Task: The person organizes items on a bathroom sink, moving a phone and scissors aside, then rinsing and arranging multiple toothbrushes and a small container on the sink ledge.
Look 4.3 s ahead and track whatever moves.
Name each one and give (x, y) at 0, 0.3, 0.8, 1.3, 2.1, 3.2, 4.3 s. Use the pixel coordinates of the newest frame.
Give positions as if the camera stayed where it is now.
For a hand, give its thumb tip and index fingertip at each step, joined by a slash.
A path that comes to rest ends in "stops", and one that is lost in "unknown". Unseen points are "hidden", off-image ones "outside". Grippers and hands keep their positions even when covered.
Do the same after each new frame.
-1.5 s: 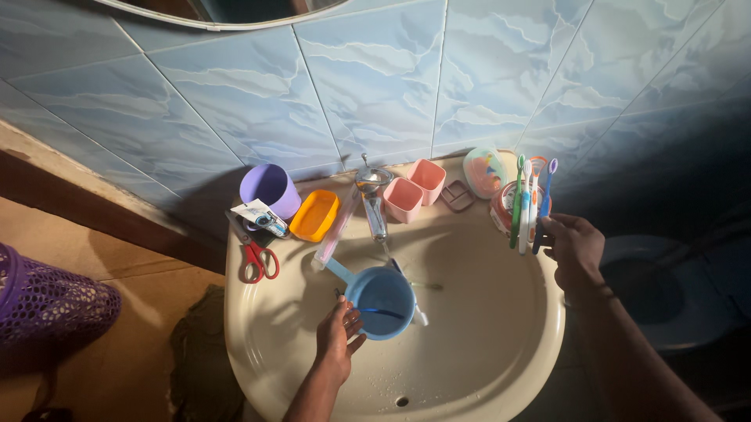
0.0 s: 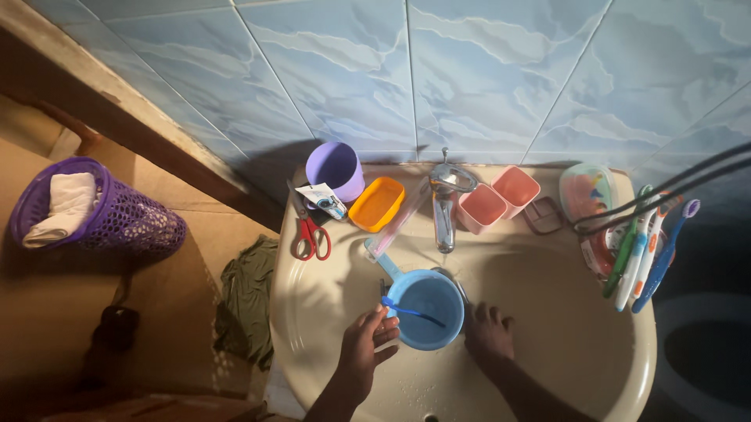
light green toothbrush: hidden hidden (479, 325) (497, 275) (597, 241) (629, 221) (643, 228)
blue and white toothbrush: (465, 302) (479, 321) (503, 333) (642, 310) outside outside (736, 333)
left hand: (376, 308)/(389, 312) (389, 302)/(397, 304) (459, 306)/(452, 297) (443, 285)/(445, 283) (569, 279)/(565, 271) (613, 254)/(602, 256) (607, 230)/(581, 221)
right hand: (469, 329)/(469, 303) (478, 342)/(484, 324) (519, 365)/(514, 348) (622, 329)/(644, 322) outside outside (717, 342)/(711, 319)

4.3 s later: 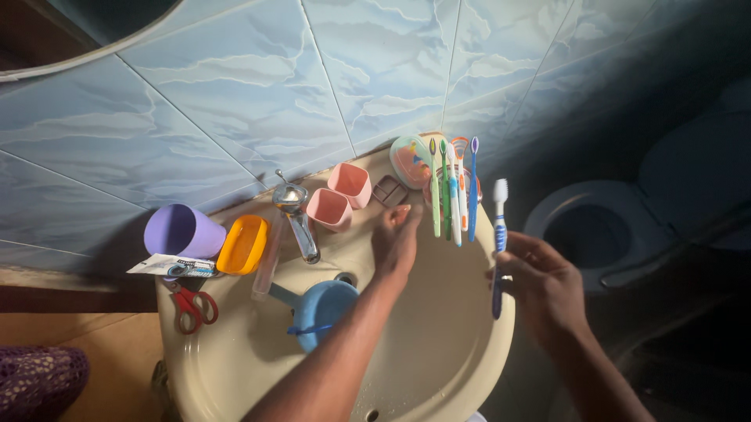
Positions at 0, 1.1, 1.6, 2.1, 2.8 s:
blue and white toothbrush: (499, 246) (417, 192) (424, 193) (438, 194) (442, 190)
left hand: (419, 205)/(406, 204) (415, 201)/(415, 192) (424, 192)/(418, 190) (438, 190)/(432, 187) (441, 185)/(434, 179)
right hand: (501, 257)/(498, 241) (461, 284)/(457, 272) (528, 256)/(530, 245) (527, 252)/(528, 241) (532, 239)/(534, 230)

